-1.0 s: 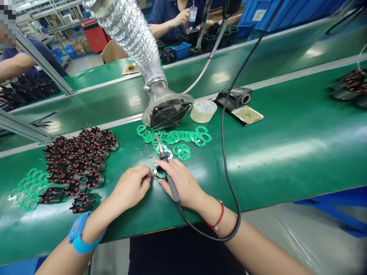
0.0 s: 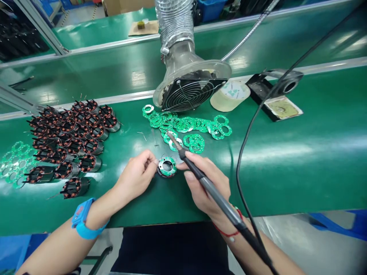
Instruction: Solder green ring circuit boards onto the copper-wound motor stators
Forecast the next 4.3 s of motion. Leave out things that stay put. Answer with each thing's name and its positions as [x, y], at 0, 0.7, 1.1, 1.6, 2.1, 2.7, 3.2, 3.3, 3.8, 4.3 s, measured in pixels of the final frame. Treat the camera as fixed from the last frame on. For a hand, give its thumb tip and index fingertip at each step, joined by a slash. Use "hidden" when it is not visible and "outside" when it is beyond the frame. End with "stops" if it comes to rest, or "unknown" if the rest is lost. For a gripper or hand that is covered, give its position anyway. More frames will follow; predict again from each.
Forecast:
soldering iron: [211, 189] [231, 194] [201, 182] [191, 182] [187, 182] [186, 178] [185, 177] [188, 179] [185, 179] [185, 179]
copper-wound motor stator: [166, 171] [167, 171] [168, 171] [164, 169] [164, 164] [166, 163] [163, 164] [168, 162] stops
green ring circuit board: [167, 166] [167, 165] [168, 165] [167, 163] [167, 160] [167, 159] [168, 159] [172, 159] [169, 160] [168, 159]
left hand: [157, 160]/[155, 168] [156, 161]/[154, 168] [156, 162]/[154, 167] [167, 175]/[167, 155] [165, 171]/[166, 150] [164, 169]/[169, 152] [165, 168]/[169, 149] [165, 168]/[172, 149] [165, 168]/[172, 152] [166, 151]/[169, 154]
right hand: [186, 171]/[185, 155] [203, 185]/[195, 173] [180, 169]/[180, 149] [172, 169]/[174, 152] [169, 168]/[172, 153] [166, 166]/[173, 150] [168, 165]/[171, 151] stops

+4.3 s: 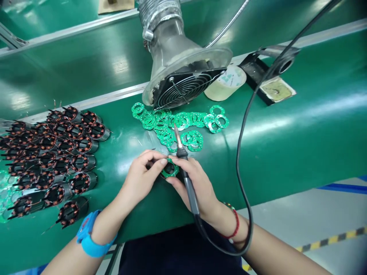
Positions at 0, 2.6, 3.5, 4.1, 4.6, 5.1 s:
soldering iron: [190, 189] [187, 185] [263, 181] [256, 188] [179, 160] [218, 194]
copper-wound motor stator: [167, 170] [166, 171] [113, 108] [115, 106] stops
green ring circuit board: [169, 168] [168, 169] [111, 101] stops
copper-wound motor stator: [101, 132] [101, 132] [116, 147] [127, 157] [143, 161] [152, 170]
green ring circuit board: hidden hidden [186, 158] [186, 158] [172, 148] [173, 158]
right hand: [168, 176]/[169, 159] [177, 179]/[174, 166] [238, 160]/[238, 148] [229, 164]/[225, 159] [177, 157]/[170, 146] [199, 177]/[189, 165]

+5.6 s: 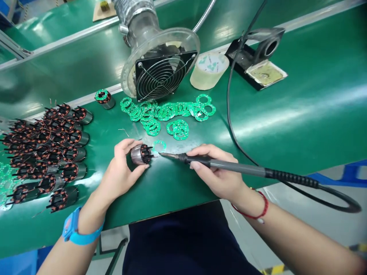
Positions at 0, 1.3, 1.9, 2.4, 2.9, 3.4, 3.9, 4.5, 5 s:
soldering iron: [224, 165] [207, 172] [185, 157] [168, 175] [161, 161] [164, 169] [172, 167] [169, 170] [160, 168]
copper-wound motor stator: [141, 154] [140, 153] [138, 160] [133, 163] [135, 159] [134, 160] [141, 159] [142, 160] [135, 159]
green ring circuit board: [159, 147] [159, 147] [154, 155] [162, 164] [156, 149] [152, 153] [152, 160] [150, 156] [150, 155]
left hand: [145, 165]/[135, 140] [145, 161]/[145, 145] [150, 168]/[141, 141] [143, 166]/[146, 152] [141, 163]/[146, 143] [145, 163]/[147, 146] [152, 166]/[158, 151] [150, 170]/[142, 137] [138, 160]/[137, 155]
right hand: [192, 161]/[189, 157] [183, 157]/[175, 145] [161, 150]/[161, 134] [155, 171]/[150, 151] [151, 156]/[144, 138] [150, 161]/[146, 143] [162, 158]/[155, 142] [157, 163]/[148, 143] [145, 164]/[142, 145]

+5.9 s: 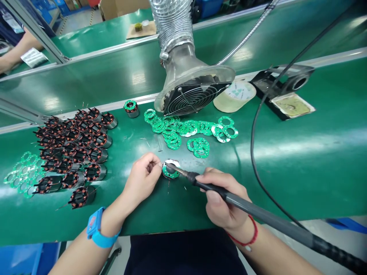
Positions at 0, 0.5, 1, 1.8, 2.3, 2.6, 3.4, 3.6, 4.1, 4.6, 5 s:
soldering iron: [234, 199] [211, 190] [197, 178] [201, 195] [228, 199] [227, 198] [188, 186] [184, 193] [184, 200] [212, 194] [226, 198]
copper-wound motor stator: [170, 173] [171, 173] [173, 167] [165, 173] [167, 173] [167, 173] [167, 169] [163, 174] stops
green ring circuit board: [171, 168] [171, 169] [174, 163] [165, 169] [166, 169] [167, 169] [168, 166] [163, 171] [162, 172] [165, 170] [164, 170]
left hand: [159, 165]/[159, 170] [158, 165]/[159, 171] [163, 173]/[164, 170] [156, 166]/[158, 169] [153, 168]/[155, 170] [154, 167]/[155, 170] [156, 172]/[157, 175] [159, 169]/[159, 171] [157, 169]/[156, 174] [154, 169]/[153, 177] [153, 169]/[151, 176]
right hand: [206, 188]/[196, 180] [188, 174]/[185, 157] [177, 172]/[176, 151] [180, 177]/[175, 161] [198, 189]/[189, 179] [198, 190]/[190, 178] [170, 175]/[168, 156] [165, 181]/[162, 162] [169, 184]/[158, 170] [187, 182]/[183, 166] [195, 189]/[188, 180]

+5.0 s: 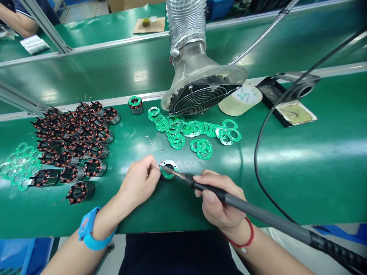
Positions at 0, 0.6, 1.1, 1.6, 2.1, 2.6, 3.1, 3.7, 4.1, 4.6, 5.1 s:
soldering iron: [234, 201] [217, 194] [192, 187] [189, 184] [196, 179] [221, 184] [223, 184] [226, 175] [237, 182] [187, 159] [204, 173]
copper-wound motor stator: [136, 105] [136, 105] [136, 105] [136, 105] [136, 105] [136, 105] [137, 89] [89, 80] stops
green ring circuit board: [135, 101] [135, 101] [135, 101] [135, 101] [135, 101] [135, 101] [136, 82] [86, 75] stops
copper-wound motor stator: [167, 173] [169, 173] [167, 176] [176, 181] [205, 174] [176, 137] [149, 95] [100, 88] stops
green ring circuit board: [168, 169] [169, 169] [170, 172] [181, 176] [209, 170] [177, 130] [147, 88] [95, 83] stops
copper-wound motor stator: [112, 116] [112, 116] [112, 116] [112, 116] [112, 116] [112, 116] [112, 116] [112, 116] [124, 131] [163, 171] [163, 171]
green ring circuit board: hidden hidden hidden hidden hidden hidden hidden hidden [190, 143] [185, 145] [183, 160]
left hand: [155, 168]/[154, 175] [155, 168]/[155, 175] [169, 181]/[167, 158] [169, 177]/[172, 155] [172, 179]/[176, 157] [152, 142]/[149, 125] [139, 112]/[140, 99] [121, 98]/[114, 97] [128, 131]/[124, 132] [153, 183]/[157, 160] [162, 181]/[165, 160]
right hand: [201, 190]/[194, 180] [191, 176]/[192, 158] [173, 174]/[176, 155] [170, 174]/[173, 154] [177, 168]/[182, 150] [199, 169]/[206, 147] [204, 169]/[210, 148] [206, 164]/[214, 144] [220, 162]/[221, 147] [186, 158]/[181, 143] [195, 168]/[190, 156]

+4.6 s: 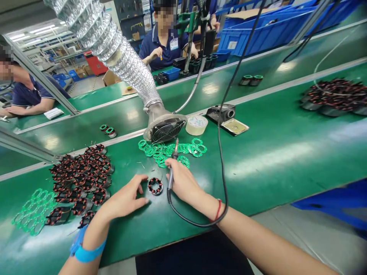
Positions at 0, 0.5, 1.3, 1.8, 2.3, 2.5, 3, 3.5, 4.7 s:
soldering iron: [171, 174] [183, 181] [214, 180] [215, 190] [201, 192] [191, 189] [177, 191] [178, 181] [179, 191]
copper-wound motor stator: [155, 186] [154, 186] [161, 181] [162, 181] [162, 182] [159, 182] stops
green ring circuit board: [168, 163] [168, 175] [171, 175] [171, 175] [171, 175] [174, 179] [166, 184] [169, 180] [163, 187]
left hand: [149, 197]/[150, 179] [156, 195]/[155, 177] [163, 189]/[165, 174] [163, 189]/[166, 173] [164, 189]/[166, 173] [164, 191]/[161, 174] [164, 194]/[162, 180] [148, 191]/[158, 180] [164, 192]/[168, 179]
right hand: [171, 174]/[165, 162] [177, 179]/[171, 171] [194, 178]/[189, 177] [195, 185]/[190, 184] [187, 182]/[180, 172] [179, 182]/[176, 173] [164, 190]/[162, 173] [168, 185]/[163, 166] [172, 184]/[166, 172]

